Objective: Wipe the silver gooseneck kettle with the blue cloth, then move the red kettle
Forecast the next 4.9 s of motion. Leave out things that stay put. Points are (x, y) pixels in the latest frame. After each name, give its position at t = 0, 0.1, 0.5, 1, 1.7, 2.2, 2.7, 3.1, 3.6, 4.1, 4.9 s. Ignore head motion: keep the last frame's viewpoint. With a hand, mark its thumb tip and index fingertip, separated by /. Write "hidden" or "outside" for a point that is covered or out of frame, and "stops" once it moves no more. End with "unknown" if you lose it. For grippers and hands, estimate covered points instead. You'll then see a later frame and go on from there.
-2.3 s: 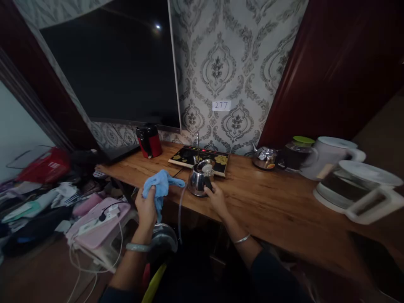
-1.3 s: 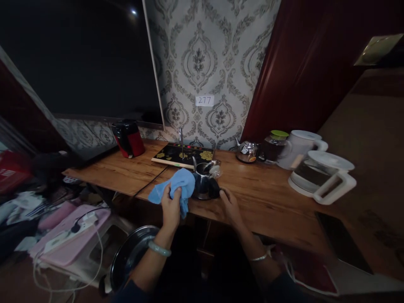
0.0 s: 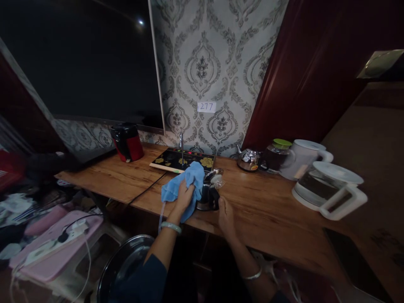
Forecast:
blue cloth: (187, 185) (186, 185) (184, 194) (214, 220) (255, 222) (253, 218) (229, 202) (215, 191) (212, 193) (212, 189) (214, 186)
silver gooseneck kettle: (206, 194) (207, 194) (206, 193) (203, 185) (204, 191) (204, 191) (200, 193) (200, 192) (198, 187) (198, 188) (200, 193)
left hand: (194, 183)/(198, 180) (192, 186)/(196, 183) (190, 205)/(191, 197) (226, 221)/(226, 207) (221, 206)/(219, 199) (203, 193)/(207, 206) (188, 188)/(191, 202) (188, 188)/(191, 203) (188, 189)/(194, 197) (188, 188)/(191, 203) (185, 183)/(187, 196)
right hand: (221, 197)/(215, 205) (222, 197)/(215, 205) (222, 197)/(215, 204) (219, 232)/(223, 212) (258, 216)/(260, 215) (257, 212)/(258, 211) unknown

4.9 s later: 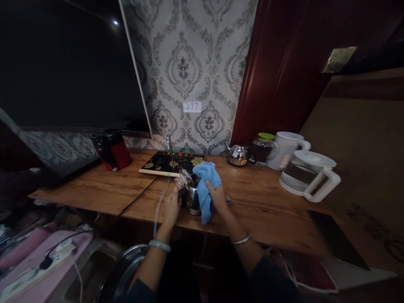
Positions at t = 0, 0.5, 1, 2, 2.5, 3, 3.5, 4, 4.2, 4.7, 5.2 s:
blue cloth: (206, 186) (214, 200) (205, 192) (217, 181) (212, 188) (235, 193) (235, 208) (236, 208) (235, 208) (229, 199) (206, 191)
left hand: (177, 187)/(180, 200) (178, 187)/(180, 203) (178, 187)/(181, 201) (177, 188)/(180, 202) (177, 187)/(180, 202) (176, 190)/(176, 189) (186, 181)/(186, 173) (198, 177)/(201, 169) (197, 178)/(201, 170) (185, 184)/(187, 180) (186, 188)/(188, 180)
right hand: (206, 180)/(205, 177) (215, 203)/(216, 201) (198, 191)/(205, 179) (216, 175)/(217, 170) (210, 176)/(211, 175) (239, 186)/(240, 185) (244, 199)/(243, 199) (243, 200)/(243, 199) (244, 200)/(243, 199) (234, 192)/(233, 190) (209, 183)/(207, 180)

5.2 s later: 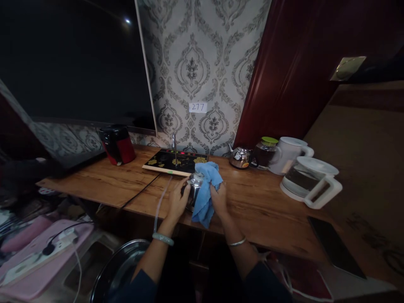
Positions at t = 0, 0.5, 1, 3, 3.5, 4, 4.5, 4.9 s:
blue cloth: (206, 190) (215, 211) (154, 194) (191, 197) (199, 192) (198, 205) (165, 183) (179, 189)
left hand: (188, 185)/(190, 178) (193, 209)/(190, 194) (152, 185)/(151, 181) (197, 210)/(202, 200) (203, 198)/(210, 182) (203, 213)/(211, 200) (165, 172)/(162, 165) (187, 184)/(188, 182)
right hand: (210, 182)/(208, 179) (220, 206)/(225, 196) (211, 191)/(207, 182) unknown

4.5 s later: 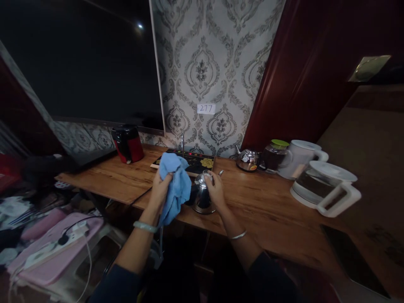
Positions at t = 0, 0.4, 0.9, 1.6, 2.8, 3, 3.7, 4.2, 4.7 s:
blue cloth: (174, 182) (186, 188) (187, 202) (194, 181) (181, 216) (213, 229) (228, 200) (223, 216) (222, 199)
silver gooseneck kettle: (203, 195) (204, 194) (207, 196) (210, 197) (209, 196) (213, 187) (213, 187) (211, 192) (209, 194)
left hand: (174, 171)/(171, 164) (194, 183)/(195, 181) (193, 192)/(194, 191) (200, 170)/(202, 169) (180, 201)/(178, 212) (209, 210)/(210, 212) (199, 191)/(199, 189) (200, 191)/(203, 193) (199, 192)/(203, 193)
right hand: (206, 176)/(206, 171) (209, 178)/(207, 173) (216, 178)/(209, 175) (219, 177)/(210, 176) (219, 176)/(210, 173) (233, 192)/(227, 177) (225, 202)/(235, 183) (220, 221)/(219, 207) (226, 185)/(223, 182)

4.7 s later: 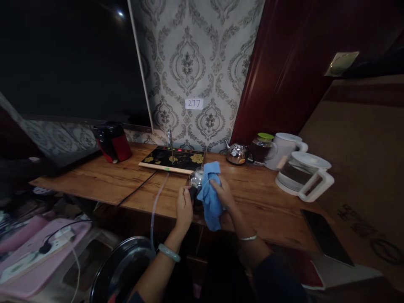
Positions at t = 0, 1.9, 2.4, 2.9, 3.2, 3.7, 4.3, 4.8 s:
blue cloth: (211, 194) (172, 226) (179, 173) (194, 170) (184, 182) (175, 207) (187, 181) (180, 195)
left hand: (187, 188)/(192, 189) (172, 222)/(160, 201) (184, 167)/(181, 156) (198, 165)/(197, 166) (189, 172)/(190, 174) (180, 198)/(178, 200) (195, 169)/(196, 167) (183, 183)/(183, 185)
right hand: (214, 180)/(212, 178) (174, 216)/(167, 205) (205, 179)/(206, 168) (205, 181)/(206, 171) stops

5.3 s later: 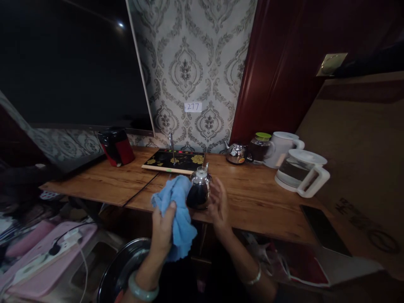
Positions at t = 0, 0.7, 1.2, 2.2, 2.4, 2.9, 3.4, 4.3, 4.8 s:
blue cloth: (177, 214) (215, 188) (219, 189) (212, 209) (201, 230) (187, 227) (167, 177) (170, 199) (171, 211)
left hand: (176, 201)/(175, 194) (199, 183)/(193, 170) (199, 183)/(197, 171) (200, 183)/(197, 171) (200, 184)/(193, 170) (194, 229)/(180, 200) (171, 174)/(168, 162) unknown
right hand: (210, 204)/(217, 180) (211, 181)/(218, 166) (221, 177)/(220, 171) (211, 206)/(210, 198) (199, 220)/(196, 214) (194, 211)/(183, 199) (202, 179)/(203, 166) stops

